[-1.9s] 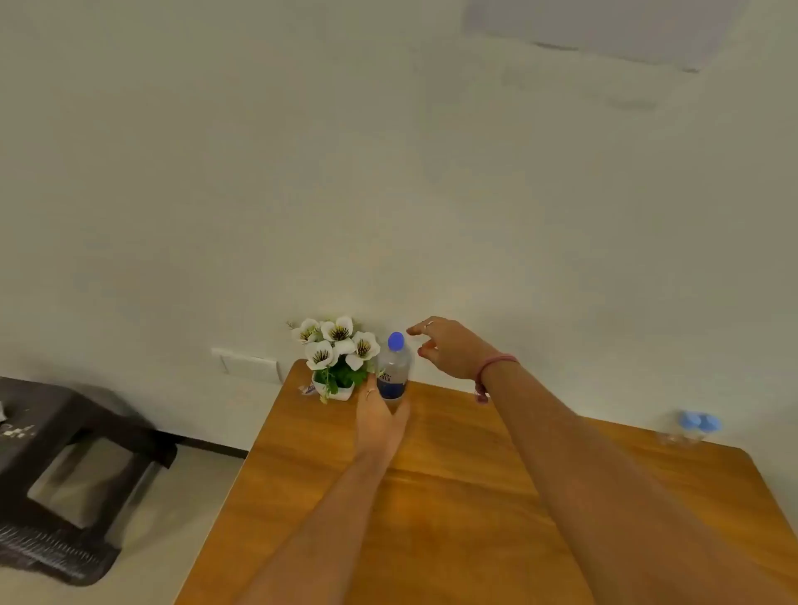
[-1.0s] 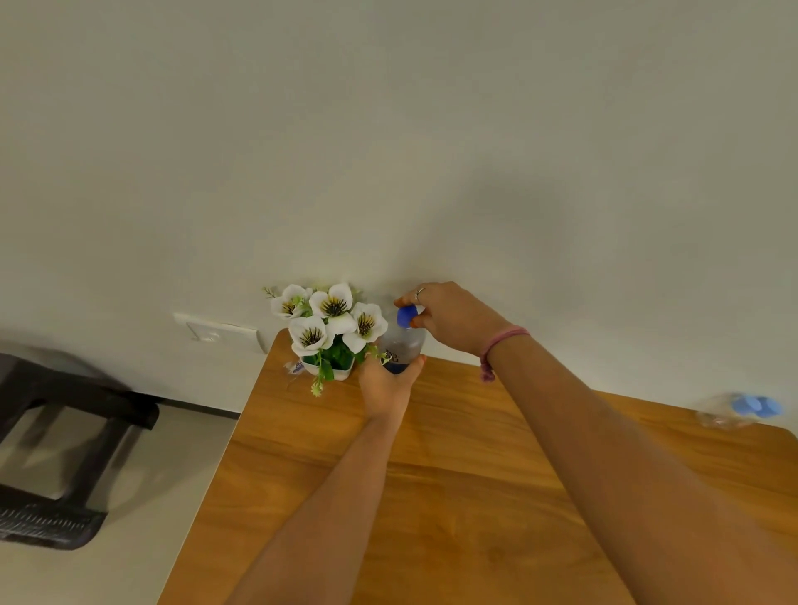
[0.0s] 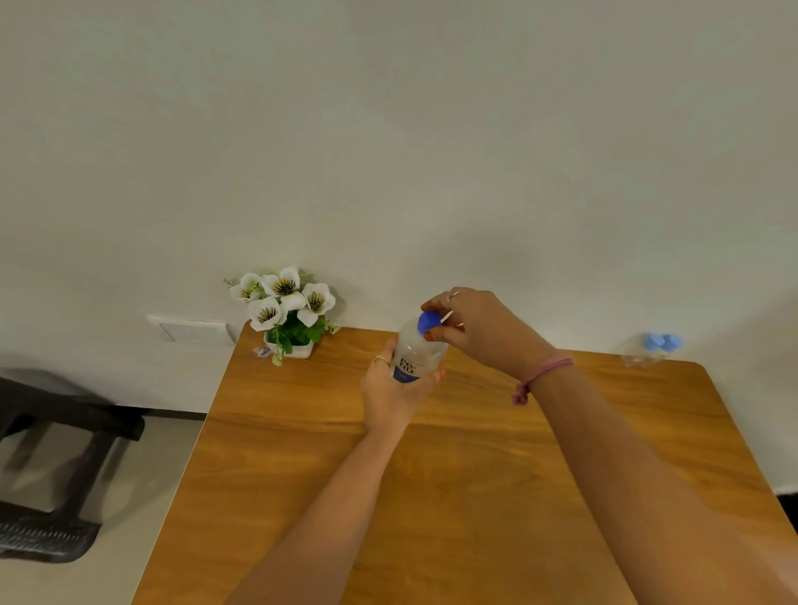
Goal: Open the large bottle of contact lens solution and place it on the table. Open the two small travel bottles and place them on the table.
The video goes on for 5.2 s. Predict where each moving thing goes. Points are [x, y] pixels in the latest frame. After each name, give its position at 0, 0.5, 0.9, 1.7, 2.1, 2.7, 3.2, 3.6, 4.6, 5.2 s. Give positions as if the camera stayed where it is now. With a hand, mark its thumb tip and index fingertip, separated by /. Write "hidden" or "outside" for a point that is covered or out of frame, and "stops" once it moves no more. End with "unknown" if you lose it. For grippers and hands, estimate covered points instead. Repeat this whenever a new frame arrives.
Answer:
large clear solution bottle: [418, 353] [519, 460] [546, 513] [532, 531] [530, 530] [533, 527] [535, 535] stops
dark blue bottle cap: [429, 323] [553, 441] [592, 515] [575, 535] [572, 532] [641, 539] [592, 547] [564, 552] stops
left hand: [442, 370]/[411, 338] [550, 493]/[508, 447] [585, 565]/[551, 521] [570, 574]/[537, 534] [568, 575]/[533, 530] [579, 585]/[522, 515] [474, 560]/[463, 506] [440, 547]/[443, 511] [577, 390]/[588, 371] [645, 373]/[652, 359]
right hand: [426, 331]/[419, 306] [553, 458]/[536, 417] [595, 534]/[563, 495] [564, 563]/[559, 508] [566, 563]/[564, 507] [627, 563]/[629, 517] [587, 560]/[591, 531] [568, 573]/[567, 537] [686, 396]/[698, 364] [664, 355]/[674, 328]

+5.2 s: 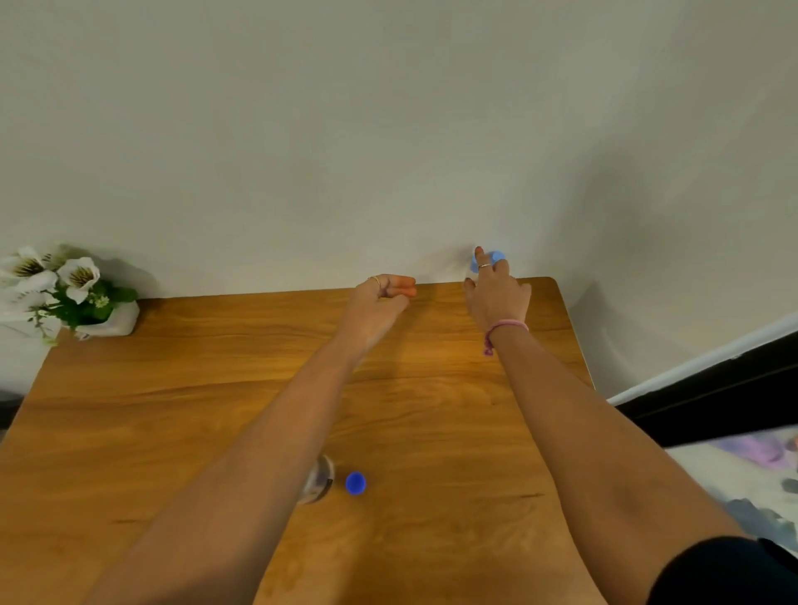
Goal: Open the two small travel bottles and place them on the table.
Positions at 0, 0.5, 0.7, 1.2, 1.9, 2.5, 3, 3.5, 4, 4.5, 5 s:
small clear travel bottle: [455, 289] [444, 292] [440, 294] [252, 311] outside outside [64, 503] [225, 544] [259, 553] [266, 553] [266, 553]
light blue travel bottle cap: [476, 263] [465, 271] [447, 272] [292, 284] [10, 374] outside [89, 512] [279, 541] [297, 556] stops
left hand: [404, 298]/[416, 282] [407, 302]/[418, 287] [395, 301]/[402, 283] [266, 328]/[239, 272] outside outside [101, 537]/[90, 494] [238, 565]/[237, 524] [269, 568]/[262, 528] [238, 571]/[250, 513] [287, 359]/[294, 341]
right hand: [472, 275]/[484, 244] [465, 275]/[473, 263] [438, 271]/[450, 257] [272, 266]/[285, 275] outside outside [56, 550]/[81, 481] [270, 557]/[280, 529] [292, 570]/[305, 535] [327, 564]/[326, 523] [437, 389]/[435, 375]

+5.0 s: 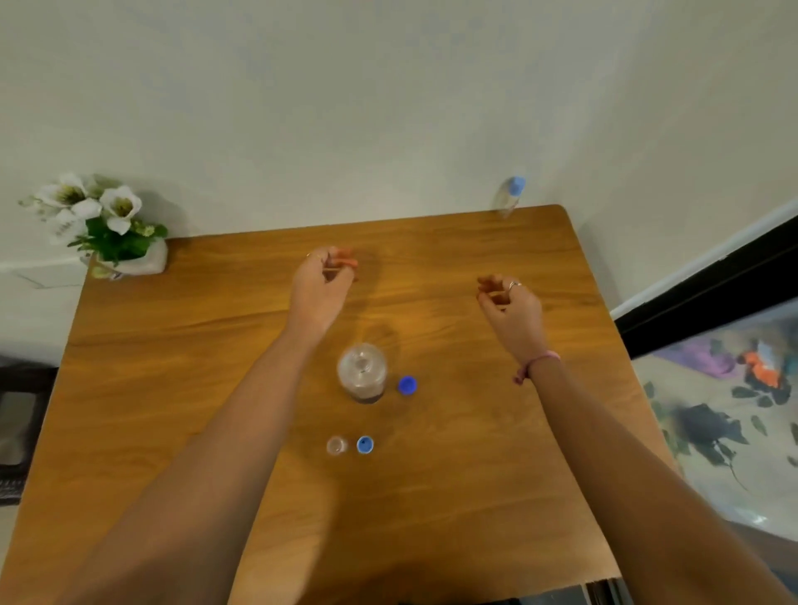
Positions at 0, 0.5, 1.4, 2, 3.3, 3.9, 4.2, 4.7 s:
small clear travel bottle: [507, 205] [511, 201] [419, 186] [290, 271] [282, 322] [399, 408] [407, 444] [403, 444]
light blue travel bottle cap: [516, 186] [517, 185] [432, 152] [296, 231] [312, 243] [446, 355] [449, 403] [436, 435]
left hand: [347, 272]/[353, 255] [429, 217]/[440, 205] [439, 209]/[409, 184] [308, 298]/[302, 263] [300, 354]/[289, 305] [417, 423]/[393, 395] [422, 446]/[399, 423] [413, 447]/[386, 428]
right hand: [481, 295]/[478, 283] [513, 186]/[525, 173] [425, 144]/[427, 144] [295, 249]/[258, 206] [320, 275]/[300, 220] [436, 372]/[448, 341] [442, 416]/[451, 393] [434, 447]/[430, 418]

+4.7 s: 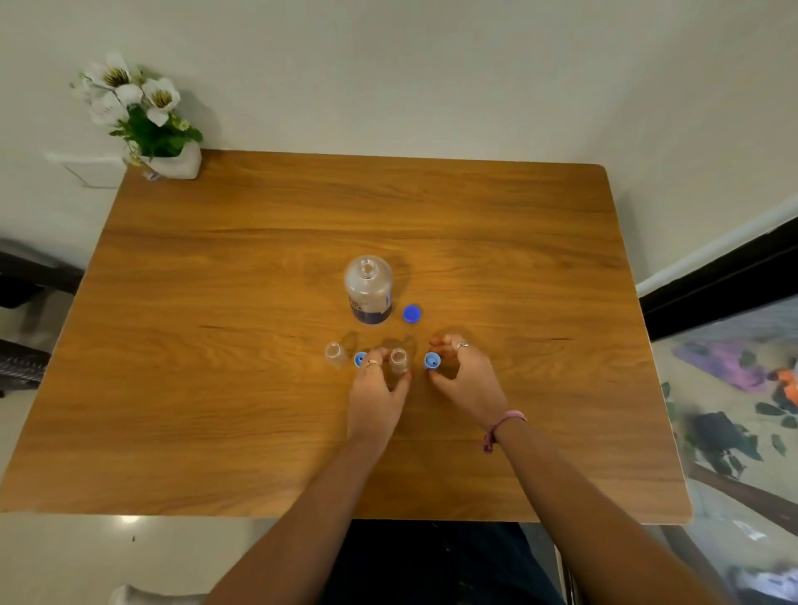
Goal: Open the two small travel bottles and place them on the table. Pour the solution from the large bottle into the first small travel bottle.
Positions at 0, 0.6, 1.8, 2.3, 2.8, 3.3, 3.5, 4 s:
large clear solution bottle: [369, 289] [369, 289] [370, 290] [361, 269] [327, 125] outside outside outside
small clear travel bottle: [335, 354] [335, 354] [337, 354] [299, 291] [219, 111] outside outside outside
small clear travel bottle: [398, 363] [400, 362] [377, 359] stops
light blue travel bottle cap: [431, 361] [428, 366] [407, 364] stops
left hand: [407, 368]/[385, 348] [409, 375]/[384, 345] [339, 364]/[326, 337] [309, 308]/[297, 277] [238, 151]/[209, 101] outside outside outside
right hand: [428, 372]/[429, 346] [430, 378]/[427, 348] [348, 309]/[388, 262] [335, 282]/[376, 242] [288, 155]/[333, 57] outside outside outside

